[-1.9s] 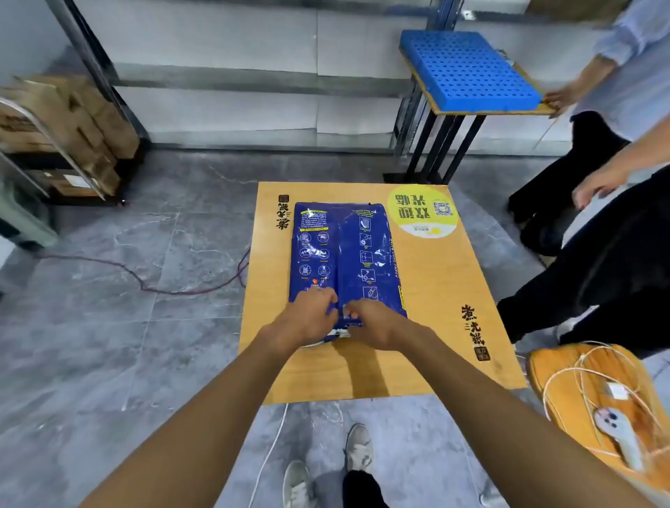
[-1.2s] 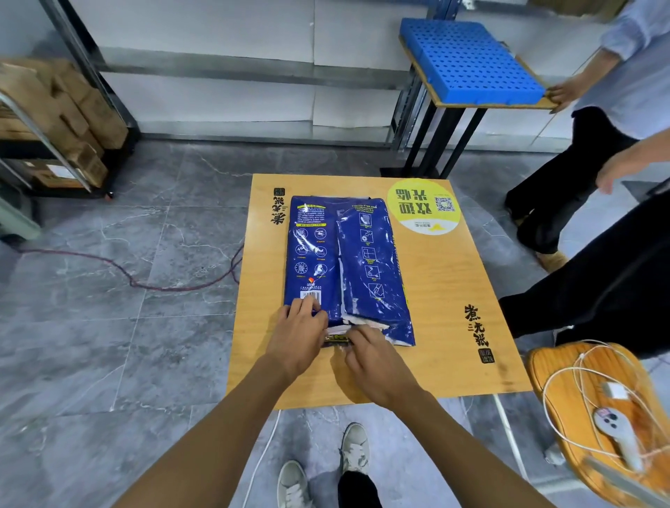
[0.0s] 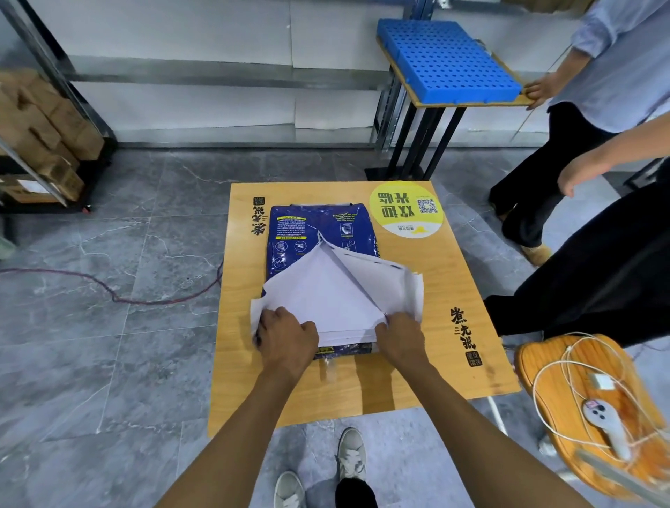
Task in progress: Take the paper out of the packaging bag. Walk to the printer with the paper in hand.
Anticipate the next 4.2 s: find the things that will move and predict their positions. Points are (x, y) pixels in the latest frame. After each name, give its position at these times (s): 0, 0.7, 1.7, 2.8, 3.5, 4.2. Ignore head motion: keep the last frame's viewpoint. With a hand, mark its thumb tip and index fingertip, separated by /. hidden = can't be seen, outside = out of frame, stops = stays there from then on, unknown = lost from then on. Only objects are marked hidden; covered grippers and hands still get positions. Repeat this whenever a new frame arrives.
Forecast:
stack of white paper: (329, 304) (329, 299) (331, 337) (360, 421) outside hidden
left hand: (299, 323)/(284, 322) (278, 325)/(278, 332) (282, 376)/(273, 361) (324, 458)/(298, 408) outside unknown
right hand: (388, 323)/(388, 334) (380, 318)/(383, 325) (374, 375)/(381, 363) (412, 464)/(406, 415) outside unknown

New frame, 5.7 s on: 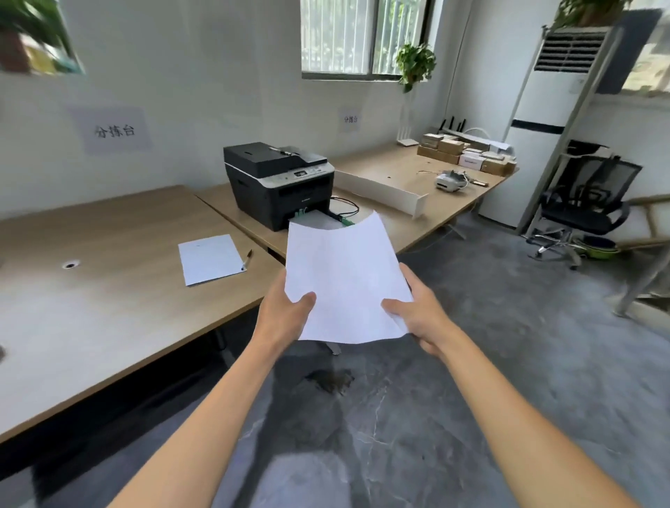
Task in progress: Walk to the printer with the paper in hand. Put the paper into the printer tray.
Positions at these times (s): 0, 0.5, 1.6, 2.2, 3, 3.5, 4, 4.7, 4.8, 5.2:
stack of white paper: (345, 281) (310, 232) (243, 198) (241, 242) (238, 235) (257, 205) (315, 190) (339, 201) (338, 203) (338, 212)
left hand: (312, 289)/(304, 266) (290, 249)/(282, 241) (228, 212)/(222, 207) (236, 262)/(226, 260) (232, 263)/(222, 260) (248, 223)/(239, 218) (304, 198)/(287, 188) (329, 205)/(321, 199) (328, 206)/(320, 203) (331, 216)/(321, 216)
right hand: (382, 303)/(379, 266) (341, 246)/(333, 220) (271, 205)/(267, 200) (268, 247)/(265, 241) (260, 248)/(262, 238) (278, 209)/(278, 204) (332, 191)/(328, 177) (351, 200)/(344, 194) (350, 202)/(343, 196) (350, 212)/(345, 208)

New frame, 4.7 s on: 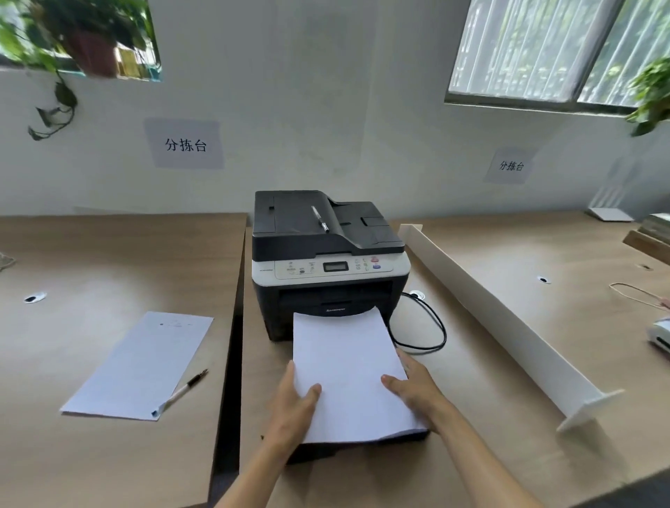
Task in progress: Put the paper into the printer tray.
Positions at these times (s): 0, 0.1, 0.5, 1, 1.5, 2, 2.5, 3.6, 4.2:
stack of white paper: (350, 377) (352, 375) (361, 379) (354, 373) (346, 365) (346, 366) (346, 363) (340, 336) (334, 320)
black printer paper tray: (351, 403) (351, 403) (351, 403) (351, 403) (351, 403) (351, 403) (351, 403) (342, 356) (335, 333)
left hand: (318, 384)/(310, 362) (322, 381)/(312, 361) (337, 388)/(324, 372) (331, 384)/(305, 370) (323, 377)/(299, 357) (325, 381)/(310, 359) (335, 389)/(309, 364) (303, 381)/(263, 362) (298, 338)/(275, 321)
right hand: (383, 380)/(380, 354) (385, 379)/(381, 353) (392, 382)/(387, 365) (382, 377)/(388, 360) (373, 366)/(382, 344) (373, 373)/(380, 349) (376, 384)/(379, 359) (388, 372)/(402, 346) (374, 330)/(395, 307)

